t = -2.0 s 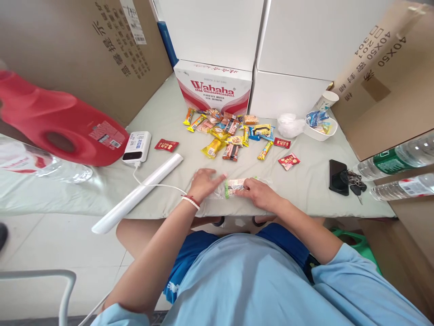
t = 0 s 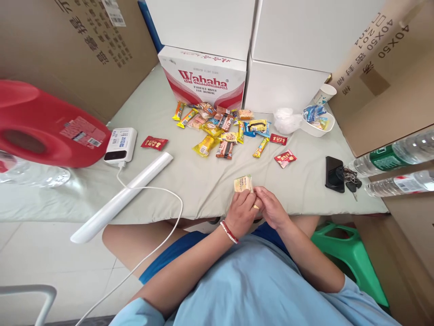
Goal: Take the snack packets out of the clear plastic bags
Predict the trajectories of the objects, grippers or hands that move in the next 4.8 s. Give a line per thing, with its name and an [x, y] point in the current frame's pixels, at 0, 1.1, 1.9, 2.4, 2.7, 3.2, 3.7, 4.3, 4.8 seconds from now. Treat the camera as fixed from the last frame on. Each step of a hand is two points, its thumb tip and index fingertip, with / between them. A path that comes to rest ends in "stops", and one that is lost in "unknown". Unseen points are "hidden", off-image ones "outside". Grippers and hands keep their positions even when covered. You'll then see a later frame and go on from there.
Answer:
green and cream snack packet in clear plastic: [243, 185] hidden [329, 119] stops
crumpled clear plastic bag: hidden hidden hidden hidden [247, 182] [247, 195] [254, 191] [256, 196] [248, 197]
left hand: [256, 202]/[260, 203] [214, 189]/[214, 186] [212, 189]/[213, 188] [210, 190]/[212, 191] [239, 196]/[230, 182] [239, 193]/[234, 188] [242, 201]/[242, 201] [245, 207]/[244, 206] [253, 218]/[254, 208]

